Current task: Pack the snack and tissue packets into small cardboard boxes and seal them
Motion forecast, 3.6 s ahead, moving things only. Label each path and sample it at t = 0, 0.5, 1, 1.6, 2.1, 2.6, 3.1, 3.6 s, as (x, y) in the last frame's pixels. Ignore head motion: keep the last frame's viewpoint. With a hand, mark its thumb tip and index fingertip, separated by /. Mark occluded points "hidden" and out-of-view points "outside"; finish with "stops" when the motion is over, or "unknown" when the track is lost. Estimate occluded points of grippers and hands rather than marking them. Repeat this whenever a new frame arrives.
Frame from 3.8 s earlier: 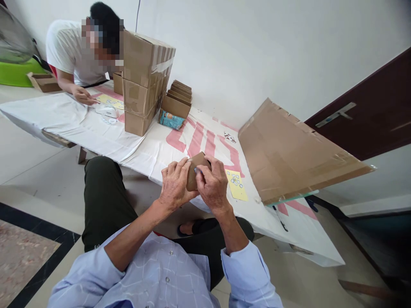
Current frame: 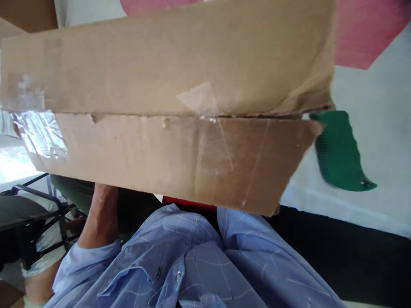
small white sticker label: hidden hidden hidden (176, 204) (173, 210) (168, 222) (172, 221) (278, 234)

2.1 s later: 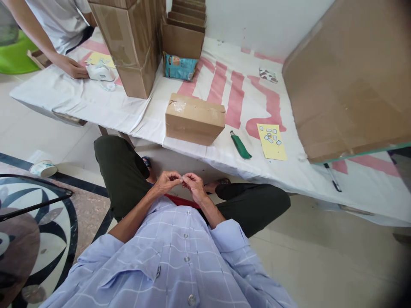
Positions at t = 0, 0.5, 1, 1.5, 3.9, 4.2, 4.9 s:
small white sticker label: (182, 180) (182, 181) (184, 181) (235, 162) (269, 143) hidden hidden
left hand: (185, 181)/(182, 182) (185, 182)/(182, 184) (187, 183)/(183, 186) (188, 164)/(186, 162) (167, 133)/(161, 130) (169, 133)/(163, 126) (171, 128)/(171, 117)
right hand: (181, 177)/(184, 179) (181, 182)/(183, 182) (184, 180)/(185, 181) (232, 162)/(230, 165) (269, 144)/(264, 142) (279, 154)/(284, 150) (249, 144)/(251, 133)

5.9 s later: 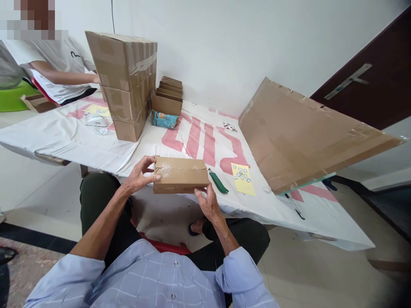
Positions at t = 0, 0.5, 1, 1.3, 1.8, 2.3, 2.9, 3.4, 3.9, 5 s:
green utility knife: (218, 182) (215, 178) (205, 161) (176, 169) (172, 168) (172, 166) (220, 165) (214, 180) hidden hidden
left hand: (160, 176)/(154, 164) (155, 184)/(147, 167) (156, 182)/(147, 168) (157, 184)/(149, 169) (157, 184)/(149, 169) (159, 191)/(155, 164) (159, 191)/(151, 169) (158, 193)/(155, 160) (159, 186)/(156, 151) (174, 174)/(166, 164)
right hand: (195, 189)/(199, 177) (215, 184)/(215, 181) (210, 165)/(206, 168) (179, 169)/(179, 172) (177, 168)/(176, 170) (176, 164)/(182, 167) (222, 164)/(220, 165) (216, 182)/(215, 179) (193, 177)/(194, 173) (190, 184)/(189, 185)

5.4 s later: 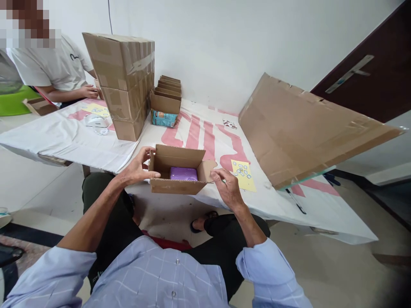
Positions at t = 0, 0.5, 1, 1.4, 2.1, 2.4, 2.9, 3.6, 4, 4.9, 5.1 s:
small brown cardboard box: (179, 171) (178, 178) (173, 178) (171, 182) (177, 181) (177, 181) (175, 162) (179, 155) stops
purple tissue packet: (184, 175) (184, 175) (175, 184) (179, 184) (184, 183) (187, 183) (209, 151) (218, 197) (190, 202) (192, 176) (190, 176)
left hand: (161, 174)/(156, 153) (160, 189)/(155, 153) (165, 190)/(166, 153) (161, 196)/(167, 155) (167, 189)/(173, 153) (168, 186)/(174, 153) (164, 162)/(167, 138) (159, 151)/(153, 137) (178, 207)/(176, 184) (176, 165)/(178, 152) (176, 166)/(177, 152)
right hand: (212, 172)/(209, 175) (197, 181)/(200, 176) (177, 179)/(166, 180) (176, 181)/(173, 182) (177, 179)/(174, 183) (182, 175)/(184, 179) (227, 149)/(223, 151) (234, 176)/(236, 181) (209, 192)/(209, 195) (202, 177)/(199, 163) (200, 178)/(196, 165)

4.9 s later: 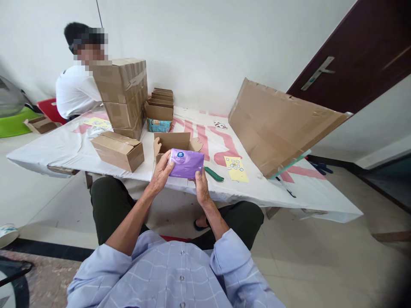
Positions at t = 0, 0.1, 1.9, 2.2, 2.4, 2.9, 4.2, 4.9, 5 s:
small brown cardboard box: (174, 144) (174, 144) (174, 144) (174, 144) (174, 144) (174, 144) hidden (182, 147) (178, 158)
purple tissue packet: (186, 164) (185, 166) (181, 168) (181, 169) (183, 162) (191, 152) (160, 158) (145, 155) (139, 161)
left hand: (173, 160)/(175, 150) (174, 162)/(174, 152) (177, 173)/(175, 157) (177, 176)/(175, 160) (179, 169)/(177, 150) (185, 161)/(180, 135) (157, 164)/(151, 151) (144, 161)/(136, 144) (136, 165)/(130, 149)

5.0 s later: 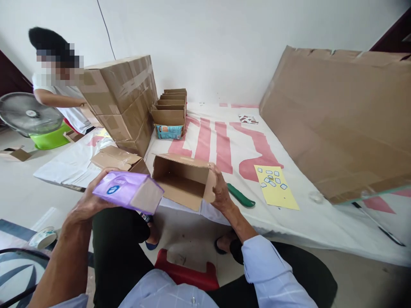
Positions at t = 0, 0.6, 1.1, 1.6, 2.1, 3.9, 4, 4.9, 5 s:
small brown cardboard box: (183, 181) (172, 154) (166, 140) (169, 135) (169, 135) (170, 120) stops
small brown cardboard box: (119, 162) (119, 162) (119, 162) (119, 162) (119, 162) (119, 162) (119, 162) (139, 171) (146, 173)
green utility knife: (241, 196) (241, 196) (241, 196) (241, 196) (241, 196) (241, 196) (241, 196) (231, 193) (231, 191)
purple tissue packet: (129, 191) (143, 204) (168, 174) (166, 155) (169, 156) hidden (170, 136) stops
left hand: (122, 201)/(119, 175) (137, 213)/(134, 188) (163, 181)/(160, 166) (165, 161)/(161, 149) (166, 159)/(158, 157) unknown

